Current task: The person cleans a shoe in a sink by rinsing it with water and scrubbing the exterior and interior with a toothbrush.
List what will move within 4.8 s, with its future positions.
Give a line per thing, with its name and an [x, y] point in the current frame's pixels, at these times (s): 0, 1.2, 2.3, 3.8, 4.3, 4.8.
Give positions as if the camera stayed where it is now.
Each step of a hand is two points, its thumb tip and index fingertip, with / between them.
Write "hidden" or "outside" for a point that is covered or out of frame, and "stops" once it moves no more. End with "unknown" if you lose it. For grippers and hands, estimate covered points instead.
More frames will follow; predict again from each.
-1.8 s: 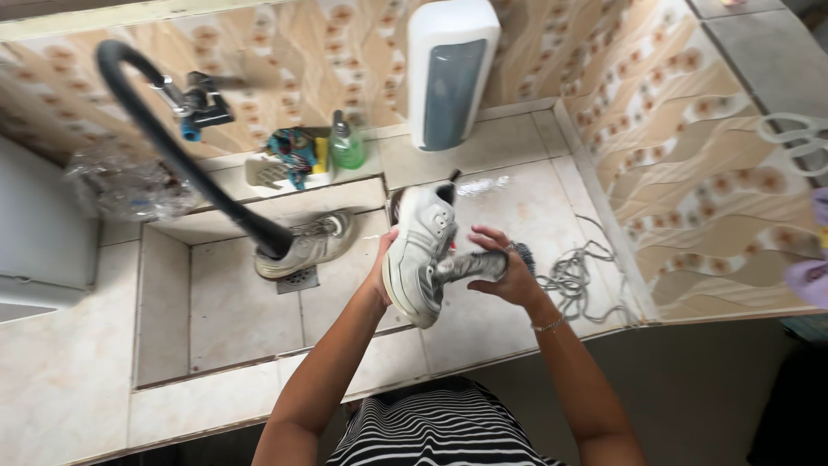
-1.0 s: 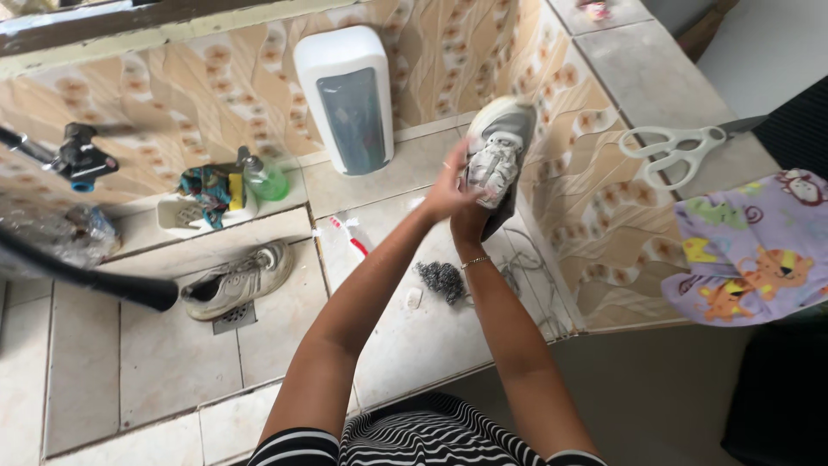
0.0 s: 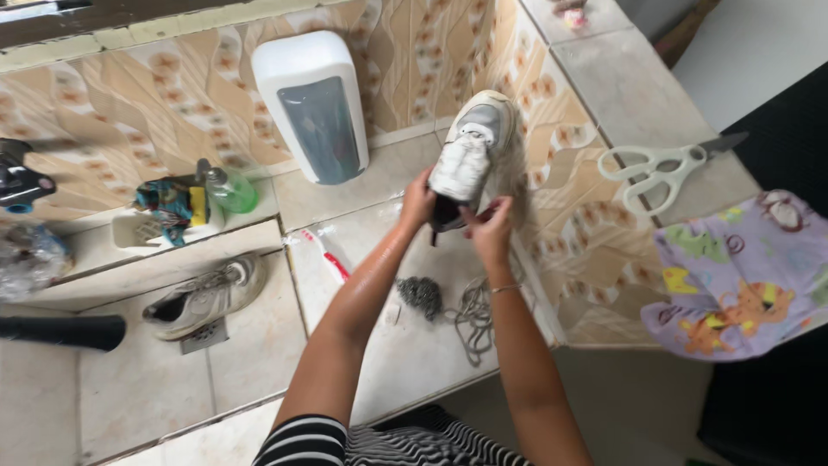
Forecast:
clean white sneaker: [468, 158] [467, 133] [453, 129] stops
dirty grey sneaker: [207, 298] [207, 298] [207, 298] [189, 320] [207, 357] [215, 351]
left hand: [433, 195]/[437, 170] [429, 146]/[428, 138] [399, 261]/[395, 258] [199, 336]/[194, 323] [173, 350]/[185, 353] [203, 344]/[225, 344]
right hand: [459, 214]/[485, 209] [433, 175]/[457, 159] [452, 233]/[454, 230] [253, 372]/[256, 369] [227, 357]/[272, 311] [174, 399]/[209, 317]

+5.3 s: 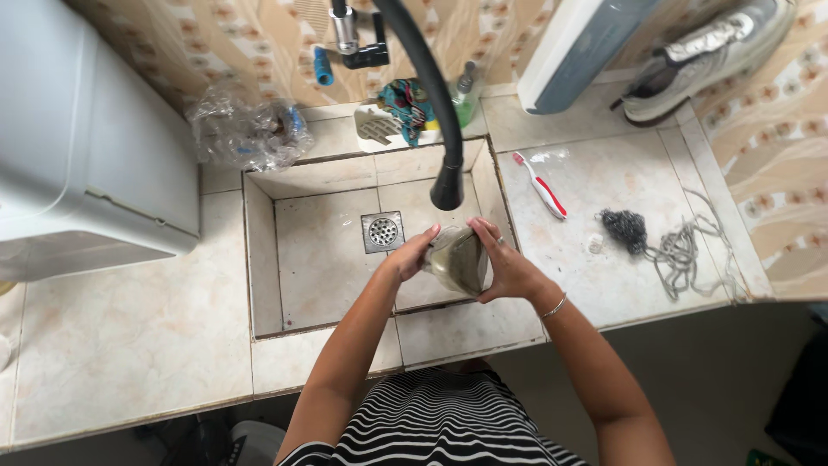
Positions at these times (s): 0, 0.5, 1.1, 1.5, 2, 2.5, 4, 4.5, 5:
dirty grey sneaker: [457, 259] [484, 246] [463, 247] [434, 244] [412, 254] [422, 253] [411, 234] [403, 209] [437, 224]
black faucet handle: [370, 53] [370, 53] [370, 53] [370, 53] [373, 59] [383, 65] [373, 59] [353, 52] [353, 52]
left hand: [433, 223]/[448, 234] [460, 228]/[474, 231] [443, 221]/[453, 223] [417, 229]/[430, 233] [396, 247]/[409, 245] [410, 244]/[425, 243] [387, 228]/[407, 227] [372, 213]/[386, 208] [410, 218]/[423, 215]
right hand: [478, 301]/[472, 219] [507, 282]/[509, 205] [484, 280]/[474, 216] [473, 187]/[469, 142] [378, 53]/[372, 33] [430, 218]/[418, 201] [388, 43]/[388, 50] [423, 103]/[424, 90] [451, 122]/[449, 82]

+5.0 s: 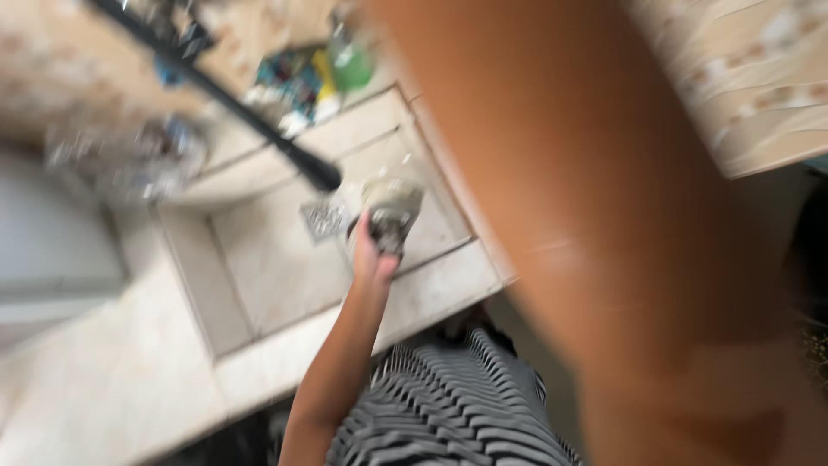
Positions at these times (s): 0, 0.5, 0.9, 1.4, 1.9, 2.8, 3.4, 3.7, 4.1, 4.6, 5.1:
dirty grey sneaker: [389, 215] [395, 233] [394, 228] [368, 228] [355, 248] [441, 222] [496, 219] [501, 220] [513, 234] [504, 229] [503, 227]
red and white toothbrush: [492, 153] [492, 153] [492, 153] [492, 153] [492, 153] [492, 153] [492, 153] [496, 145] [520, 146] [591, 174] [612, 183]
left hand: [364, 213]/[378, 207] [374, 217]/[394, 206] [385, 205]/[403, 198] [333, 235]/[348, 220] [309, 254]/[327, 236] [442, 210]/[451, 214] [531, 208]/[502, 203] [532, 228]/[493, 204] [525, 229]/[503, 212] [501, 219]/[481, 222] [511, 228]/[495, 211]
right hand: [372, 105]/[360, 60] [384, 237]/[374, 202] [390, 228]/[388, 200] [434, 194]/[408, 201] [404, 198]/[384, 196] [562, 211]/[566, 193] [567, 163]/[563, 157] [498, 162]/[501, 146] [531, 167]/[526, 148] [591, 198]/[597, 178] [606, 206]/[608, 189]

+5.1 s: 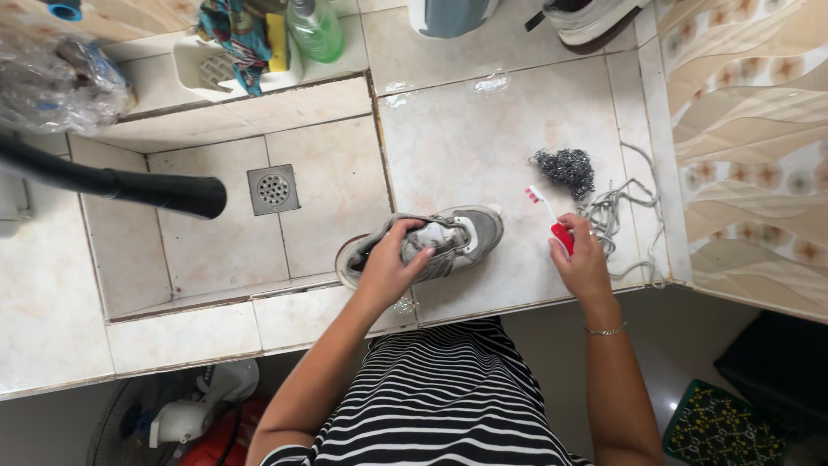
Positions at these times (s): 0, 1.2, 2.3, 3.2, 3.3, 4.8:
red and white toothbrush: [554, 223] [537, 236] stops
small white soap piece: hidden [503, 216] [467, 206] [452, 226] [460, 218] [469, 190]
left hand: [429, 250]/[419, 225] [427, 234]/[432, 221] [412, 225]/[434, 214] [413, 231]/[434, 219] stops
right hand: [551, 238]/[558, 220] [501, 228]/[506, 205] [478, 218]/[461, 207] [453, 235]/[459, 225] [459, 225]/[466, 216] [469, 188]/[474, 185]

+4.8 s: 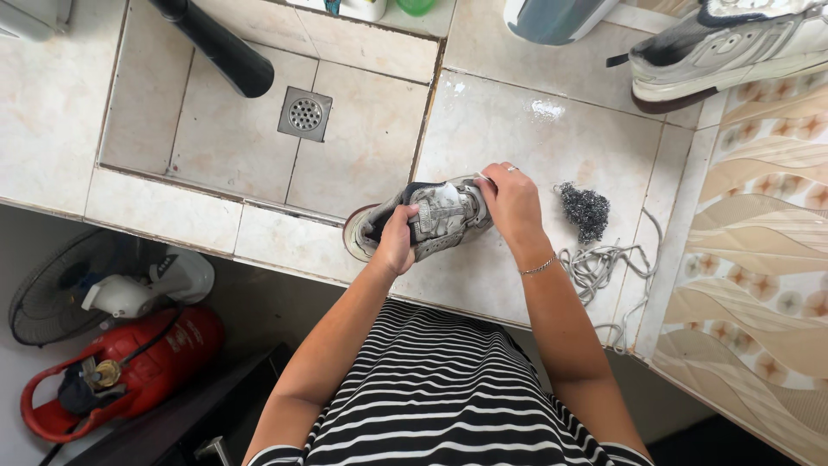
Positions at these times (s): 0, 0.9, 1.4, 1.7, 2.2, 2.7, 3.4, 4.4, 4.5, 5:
dirty grey sneaker: [427, 219] [430, 215] [429, 216] [432, 219] [435, 223] [434, 214] [443, 180] [440, 188] stops
red and white toothbrush: [527, 248] [527, 248] [527, 248] [517, 236] [523, 236] [505, 205] [478, 215] [471, 176] [465, 181] [462, 185]
small white soap piece: [481, 181] hidden hidden [496, 250] stops
left hand: [414, 205]/[432, 203] [413, 198]/[435, 196] [426, 197]/[438, 194] [424, 193]/[444, 199] [424, 193]/[444, 205] [462, 207]/[471, 206] [439, 224]/[448, 204] [453, 175]/[447, 192] [453, 172]/[442, 190] [450, 170]/[435, 194]
right hand: [482, 179]/[488, 179] [439, 232]/[439, 201] [442, 242]/[436, 218] [503, 254]/[521, 239] [537, 245]/[543, 231] [504, 214]/[520, 199] [492, 211]/[489, 220] [495, 151]/[497, 157] [489, 157]/[491, 163] [493, 157]/[498, 167]

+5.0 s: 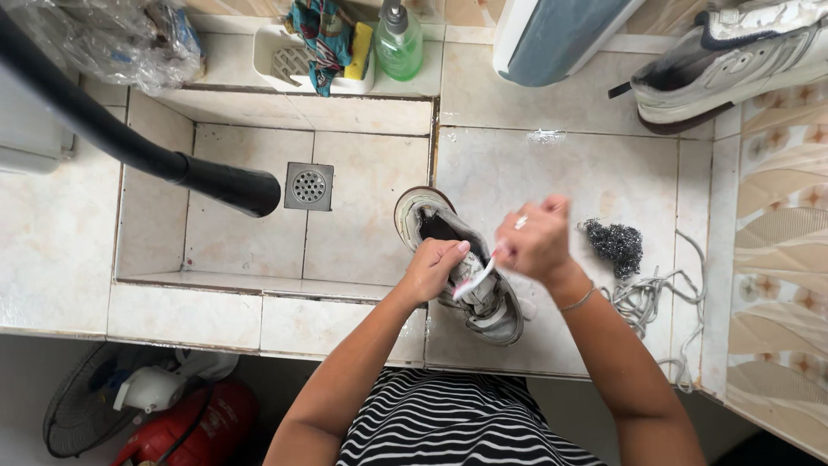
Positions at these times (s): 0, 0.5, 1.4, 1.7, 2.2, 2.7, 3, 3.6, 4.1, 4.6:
red and white toothbrush: [486, 269] [501, 262] [477, 279] [482, 268] [485, 264] [512, 248] [519, 240] [512, 246] [493, 256] [487, 277]
left hand: [466, 243]/[454, 266] [460, 234]/[447, 259] [457, 251]/[469, 274] [459, 266]/[466, 281] [468, 298]/[469, 272] [458, 265]/[477, 256] [478, 274]/[478, 257] [478, 283]/[479, 258] [457, 272]/[473, 257] [462, 262]/[472, 263]
right hand: [510, 229]/[517, 238] [522, 224]/[527, 231] [497, 232]/[507, 241] [501, 227]/[510, 235] [503, 233]/[511, 238] [530, 226]/[535, 237] [536, 221]/[537, 233] [526, 229]/[529, 235] [513, 229]/[522, 236] [510, 241]/[515, 243]

